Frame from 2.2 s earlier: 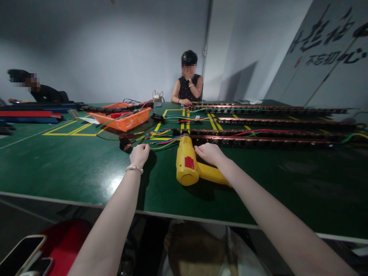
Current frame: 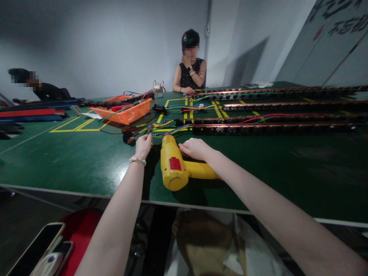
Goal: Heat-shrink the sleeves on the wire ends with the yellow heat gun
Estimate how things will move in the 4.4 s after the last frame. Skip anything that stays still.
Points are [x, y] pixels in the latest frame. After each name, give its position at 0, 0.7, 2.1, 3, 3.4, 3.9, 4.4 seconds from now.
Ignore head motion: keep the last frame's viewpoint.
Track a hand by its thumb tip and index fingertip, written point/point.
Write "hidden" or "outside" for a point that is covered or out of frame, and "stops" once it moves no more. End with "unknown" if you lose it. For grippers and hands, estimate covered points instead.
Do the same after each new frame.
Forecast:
yellow heat gun: [174, 165] [190, 153] [169, 177] [204, 158] [206, 158] [175, 167] [161, 168]
right hand: [179, 145]/[184, 151] [197, 137]/[201, 143] [170, 152]/[177, 158] [203, 137]/[208, 150] [201, 138]/[204, 151] [172, 144]/[179, 156] [161, 145]/[169, 156]

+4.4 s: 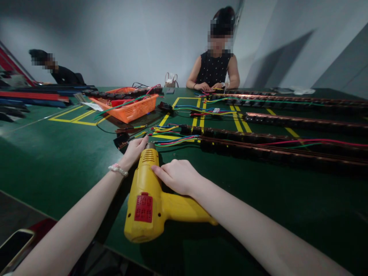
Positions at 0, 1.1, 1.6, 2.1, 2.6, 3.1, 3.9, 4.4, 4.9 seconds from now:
yellow heat gun: [147, 199] [203, 187] [205, 187] [206, 187] [202, 187] [177, 192] [148, 198] [192, 189] hidden
left hand: [149, 137]/[144, 147] [152, 141]/[149, 151] [153, 140]/[152, 150] [153, 138]/[152, 151] [150, 134]/[150, 147] [149, 135]/[150, 146] [152, 141]/[150, 150] [153, 143]/[151, 150] [158, 143]/[158, 144]
right hand: [152, 167]/[164, 178] [209, 162]/[213, 174] [213, 171]/[214, 176] [220, 175]/[219, 171] [238, 186]/[238, 188] [216, 186]/[213, 187] [194, 187]/[188, 181] [230, 183]/[234, 183] unknown

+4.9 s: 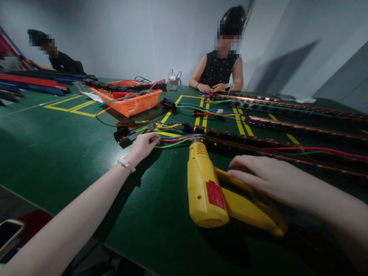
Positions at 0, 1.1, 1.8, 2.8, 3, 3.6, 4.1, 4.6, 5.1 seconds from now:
yellow heat gun: hidden [173, 193] [175, 192] [174, 186] [164, 183] [170, 184] [198, 180] [193, 180] [170, 183]

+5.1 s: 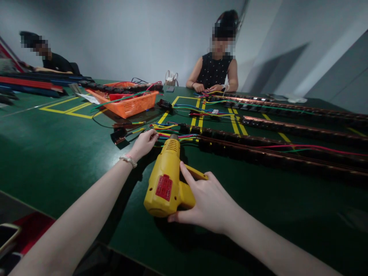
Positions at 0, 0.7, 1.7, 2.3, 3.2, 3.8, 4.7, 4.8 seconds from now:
yellow heat gun: [165, 181] [148, 181] [149, 181] [176, 181] [190, 178] [164, 181] [146, 184] [146, 184]
right hand: [168, 216]/[181, 162] [151, 215]/[164, 167] [158, 207]/[173, 194] [192, 206]/[197, 196] [196, 156]/[195, 143] [167, 154]/[172, 142] [149, 158]/[156, 143] [148, 158]/[156, 143]

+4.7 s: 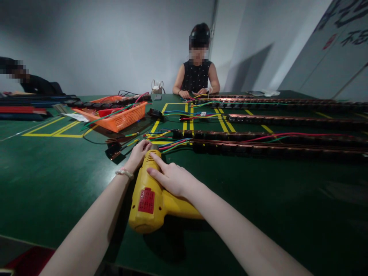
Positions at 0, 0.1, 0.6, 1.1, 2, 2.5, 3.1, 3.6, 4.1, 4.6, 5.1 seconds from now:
yellow heat gun: [148, 195] [148, 194] [148, 194] [149, 194] [184, 184] [183, 184] [155, 195] [145, 197] [168, 193] [191, 185] [194, 186]
right hand: [148, 169]/[152, 153] [146, 169]/[151, 153] [147, 169]/[152, 153] [149, 168]/[153, 152] [184, 161]/[186, 146] [191, 158]/[192, 169] [168, 164]/[168, 174] [159, 168]/[163, 178] [184, 179]/[178, 177] [202, 174]/[196, 170] [206, 174]/[201, 173]

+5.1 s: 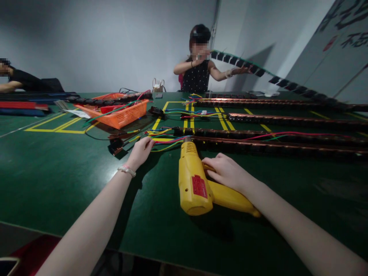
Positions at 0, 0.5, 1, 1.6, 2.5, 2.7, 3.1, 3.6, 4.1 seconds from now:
yellow heat gun: [194, 181] [192, 178] [191, 179] [185, 182] [152, 189] [158, 188] [172, 185] [187, 176] [171, 185]
right hand: [206, 169]/[201, 168] [205, 168]/[201, 167] [204, 168]/[201, 166] [198, 170]/[195, 169] [170, 174]/[171, 172] [173, 174]/[174, 172] [185, 172]/[186, 171] [200, 166]/[200, 166] [186, 172]/[187, 173]

